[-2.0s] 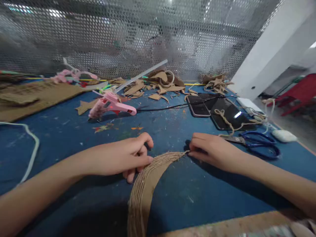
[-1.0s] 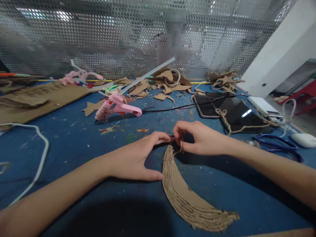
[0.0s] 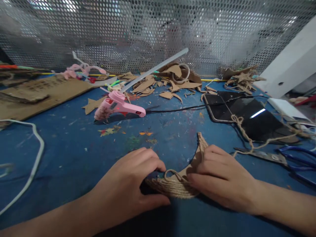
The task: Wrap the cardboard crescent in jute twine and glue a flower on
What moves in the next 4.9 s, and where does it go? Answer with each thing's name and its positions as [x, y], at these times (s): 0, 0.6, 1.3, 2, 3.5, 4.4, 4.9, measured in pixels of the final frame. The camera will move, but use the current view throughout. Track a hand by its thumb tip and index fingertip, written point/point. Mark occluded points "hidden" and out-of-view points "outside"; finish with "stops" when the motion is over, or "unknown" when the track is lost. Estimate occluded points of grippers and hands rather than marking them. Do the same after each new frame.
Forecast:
length of jute twine: [244, 136] [240, 134] [242, 135] [244, 137] [249, 141] [250, 139] [250, 138]
left hand: [166, 199]/[162, 176] [166, 194]/[169, 174] [167, 191]/[167, 177] [162, 168]/[168, 173] [162, 178]/[167, 186] [171, 196]/[172, 186] [170, 192]/[172, 185]
right hand: [193, 181]/[187, 183] [197, 185]/[187, 188] [197, 179]/[189, 174] [197, 178]/[192, 181] [197, 207]/[189, 190] [195, 199]/[188, 187] [195, 199]/[188, 188]

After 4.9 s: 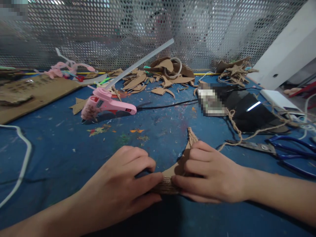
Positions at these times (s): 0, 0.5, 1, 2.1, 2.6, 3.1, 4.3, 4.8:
twine-covered cardboard crescent: [172, 179] [170, 178] [171, 177] [182, 173] [184, 174] [178, 180] [179, 175] [175, 177]
length of jute twine: [236, 130] [237, 129] [239, 126] [201, 132] [151, 126] [183, 116] stops
pink hot glue gun: [104, 103] [104, 103] [104, 103] [104, 103] [104, 103] [105, 106] hidden [209, 162]
left hand: [159, 188]/[161, 182] [153, 189]/[154, 178] [148, 185]/[151, 180] [154, 181]/[157, 171] [153, 190]/[156, 175] [152, 198]/[154, 165] [156, 186]/[156, 172] [154, 186]/[155, 173]
right hand: [183, 193]/[177, 183] [183, 193]/[177, 183] [181, 193]/[177, 182] [206, 129]/[204, 132] [152, 114]/[151, 114] [125, 107]/[125, 103] unknown

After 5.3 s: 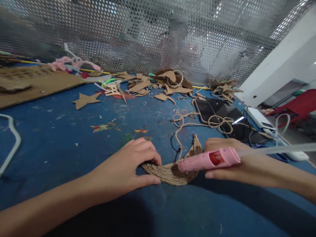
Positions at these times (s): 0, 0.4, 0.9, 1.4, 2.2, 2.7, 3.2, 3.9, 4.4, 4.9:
twine-covered cardboard crescent: [179, 174] [180, 173] [181, 172] [182, 171] [184, 170] [184, 169] [184, 169] [180, 173] stops
length of jute twine: [185, 121] [185, 121] [185, 121] [185, 121] [185, 121] [185, 121] [185, 121] [193, 119] [196, 122] [197, 122]
pink hot glue gun: [210, 160] [212, 152] [212, 149] [215, 144] [214, 132] [216, 127] [162, 71] [134, 103] stops
left hand: [159, 180]/[160, 170] [159, 176]/[160, 168] [159, 174]/[159, 167] [159, 174]/[159, 167] [159, 173]/[158, 167] [159, 173]/[158, 166] [158, 174]/[160, 161] [158, 180]/[159, 169] [161, 181]/[164, 166] [164, 176]/[170, 170]
right hand: [205, 175]/[208, 172] [210, 170]/[195, 160] [213, 166]/[198, 162] [215, 159]/[203, 154] [218, 148]/[218, 143] [216, 139]/[213, 136] [146, 85]/[152, 91] [180, 160]/[171, 148] [183, 191]/[177, 171] [185, 188]/[178, 169]

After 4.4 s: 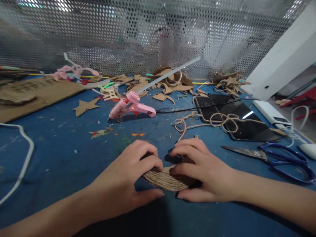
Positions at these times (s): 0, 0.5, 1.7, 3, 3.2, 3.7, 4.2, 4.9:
twine-covered cardboard crescent: [174, 180] [176, 181] [175, 181] [166, 170] [167, 171] [168, 172] [171, 171] [174, 171]
length of jute twine: [195, 122] [197, 122] [198, 123] [200, 123] stops
left hand: [158, 188]/[160, 172] [161, 182]/[167, 176] [159, 186]/[170, 178] [150, 166]/[152, 174] [151, 168]/[155, 174] [168, 190]/[167, 155] [159, 180]/[163, 169] [158, 178]/[161, 169]
right hand: [180, 199]/[175, 177] [183, 196]/[175, 175] [187, 190]/[178, 177] [186, 167]/[184, 169] [186, 168]/[185, 169] [186, 166]/[184, 167] [187, 164]/[187, 165] [196, 157]/[195, 159]

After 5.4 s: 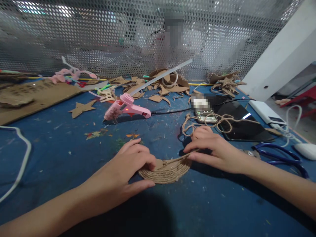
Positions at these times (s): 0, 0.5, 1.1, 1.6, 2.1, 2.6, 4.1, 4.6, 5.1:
twine-covered cardboard crescent: [165, 172] [166, 172] [165, 172] [161, 179] [159, 181] [159, 182] [158, 167] [158, 168] [154, 164]
length of jute twine: [195, 124] [196, 123] [196, 123] [195, 129] [194, 131] [195, 132] [200, 136] [201, 137] [202, 177]
left hand: [149, 178]/[153, 171] [149, 179]/[152, 171] [153, 181]/[157, 169] [146, 183]/[153, 173] [147, 183]/[155, 176] [148, 187]/[160, 179] [152, 175]/[165, 183] [149, 184]/[163, 184] [151, 188]/[165, 191]
right hand: [188, 156]/[186, 157] [189, 153]/[190, 155] [190, 157]/[190, 158] [186, 171]/[188, 172] [184, 177]/[186, 180] [183, 180]/[184, 181] [183, 204]/[171, 191] [183, 203]/[172, 193] [198, 199]/[180, 178]

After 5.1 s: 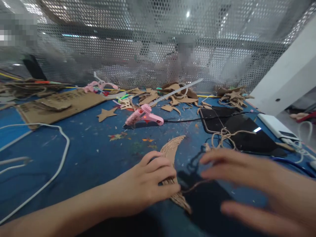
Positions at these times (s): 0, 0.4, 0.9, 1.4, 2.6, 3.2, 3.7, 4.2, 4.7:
twine-covered cardboard crescent: [169, 165] [162, 168] [159, 167] [157, 168] [160, 167] [160, 167] [160, 167] [160, 166] [162, 165]
pink hot glue gun: [143, 116] [142, 117] [163, 103] [195, 158] [197, 169] [199, 174] [204, 174] [166, 125] [150, 105]
left hand: [167, 185]/[179, 190] outside/[178, 202] [165, 213]/[165, 207] [154, 216]/[166, 212] [158, 197]/[166, 156] [158, 197]/[165, 156] [157, 196]/[163, 151] [165, 218]/[155, 178] [157, 204]/[157, 184]
right hand: [211, 194]/[195, 175] [148, 126]/[153, 120] [151, 116]/[158, 116] [189, 170]/[183, 167] [187, 177]/[176, 173] [190, 187]/[182, 186] [198, 185]/[197, 183] unknown

